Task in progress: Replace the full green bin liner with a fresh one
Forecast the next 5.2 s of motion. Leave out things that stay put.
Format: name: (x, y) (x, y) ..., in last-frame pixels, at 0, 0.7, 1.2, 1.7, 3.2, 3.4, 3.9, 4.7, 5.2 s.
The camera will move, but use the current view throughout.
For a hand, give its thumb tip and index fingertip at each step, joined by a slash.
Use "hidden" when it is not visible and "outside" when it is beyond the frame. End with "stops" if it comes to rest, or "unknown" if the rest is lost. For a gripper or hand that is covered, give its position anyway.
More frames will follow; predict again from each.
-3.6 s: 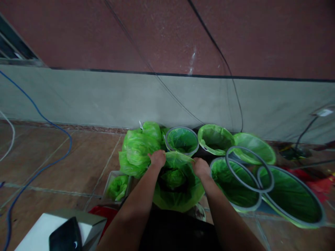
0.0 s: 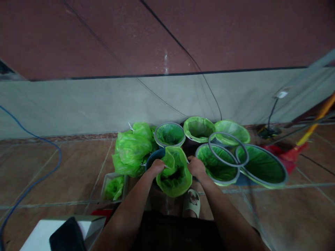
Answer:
full green bin liner with white drawstring: (174, 173) (168, 169) (162, 170) (162, 175) (168, 177) (168, 177) (164, 175) (165, 177) (165, 174)
left hand: (168, 164)/(166, 163) (157, 154)/(159, 156) (160, 145)/(162, 143) (167, 146)/(171, 150) (174, 169)/(177, 168) (177, 169)/(177, 170) (168, 156)/(168, 164) (166, 161)/(170, 160) (167, 154)/(169, 155)
right hand: (188, 165)/(187, 161) (182, 152)/(180, 148) (174, 149)/(174, 141) (165, 151)/(165, 158) (170, 151)/(164, 145) (171, 151)/(165, 144) (172, 163)/(172, 169) (170, 162)/(166, 161) (170, 154)/(168, 155)

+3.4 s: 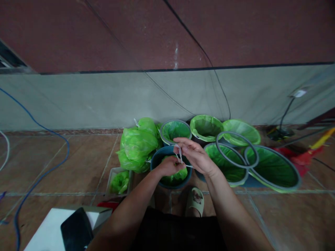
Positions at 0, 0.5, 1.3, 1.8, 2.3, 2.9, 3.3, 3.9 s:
full green bin liner with white drawstring: (176, 175) (171, 172) (172, 175) (173, 171) stops
left hand: (184, 168)/(184, 168) (176, 153)/(175, 161) (174, 159)/(178, 158) (175, 152)/(176, 153) (171, 149)/(168, 156) (178, 155)/(179, 158) (176, 155)/(179, 156) (175, 157)/(176, 155)
right hand: (182, 148)/(175, 141) (180, 161)/(179, 167) (177, 159)/(173, 159) (178, 152)/(176, 153) (184, 153)/(181, 155) (180, 145)/(178, 142) (181, 157)/(173, 151) (178, 157)/(177, 159)

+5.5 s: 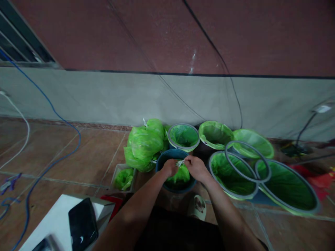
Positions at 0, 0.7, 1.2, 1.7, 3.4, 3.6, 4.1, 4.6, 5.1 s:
full green bin liner with white drawstring: (179, 175) (178, 168) (156, 139) (146, 129) stops
fresh green bin liner: (124, 178) (124, 178) (124, 178) hidden (122, 166) (132, 148) (179, 155) (189, 161) (181, 158)
right hand: (186, 161)/(183, 161) (185, 153)/(183, 148) unknown

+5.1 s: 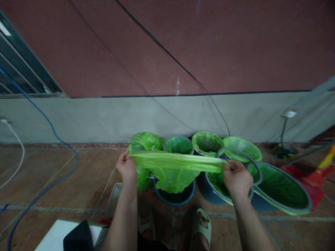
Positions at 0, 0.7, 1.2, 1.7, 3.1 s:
fresh green bin liner: (177, 168) (170, 159) (172, 163) (187, 159) (190, 155)
left hand: (132, 157)/(129, 151) (139, 159)/(139, 155) (158, 159)/(160, 153) (160, 162)/(161, 154) (147, 161)/(149, 154)
right hand: (226, 165)/(226, 164) (205, 170)/(201, 170) (176, 171)/(173, 166) (226, 146)/(225, 144) (237, 154)/(237, 149)

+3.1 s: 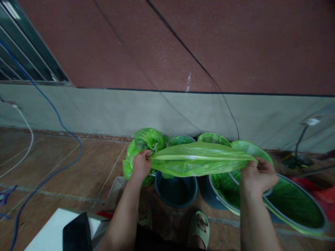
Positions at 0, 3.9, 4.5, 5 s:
fresh green bin liner: (199, 160) outside (168, 214) (151, 184)
left hand: (150, 159)/(152, 153) (84, 238)/(88, 204) (98, 186)/(104, 180) (106, 157)/(105, 156)
right hand: (250, 162)/(250, 157) (250, 197)/(245, 183) (243, 194)/(241, 190) (194, 172)/(195, 172)

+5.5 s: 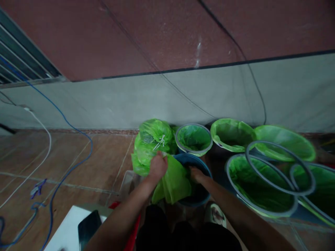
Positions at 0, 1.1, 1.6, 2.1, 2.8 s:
fresh green bin liner: (173, 181) (189, 180) (189, 179) (188, 181) (189, 185)
left hand: (164, 157)/(162, 155) (164, 161)/(169, 157) (185, 166)/(185, 170) (154, 174)/(157, 175) (175, 164)/(178, 162)
right hand: (187, 175)/(185, 171) (205, 184)/(204, 184) (186, 172)/(190, 174) (220, 174)/(220, 182) (194, 164)/(192, 166)

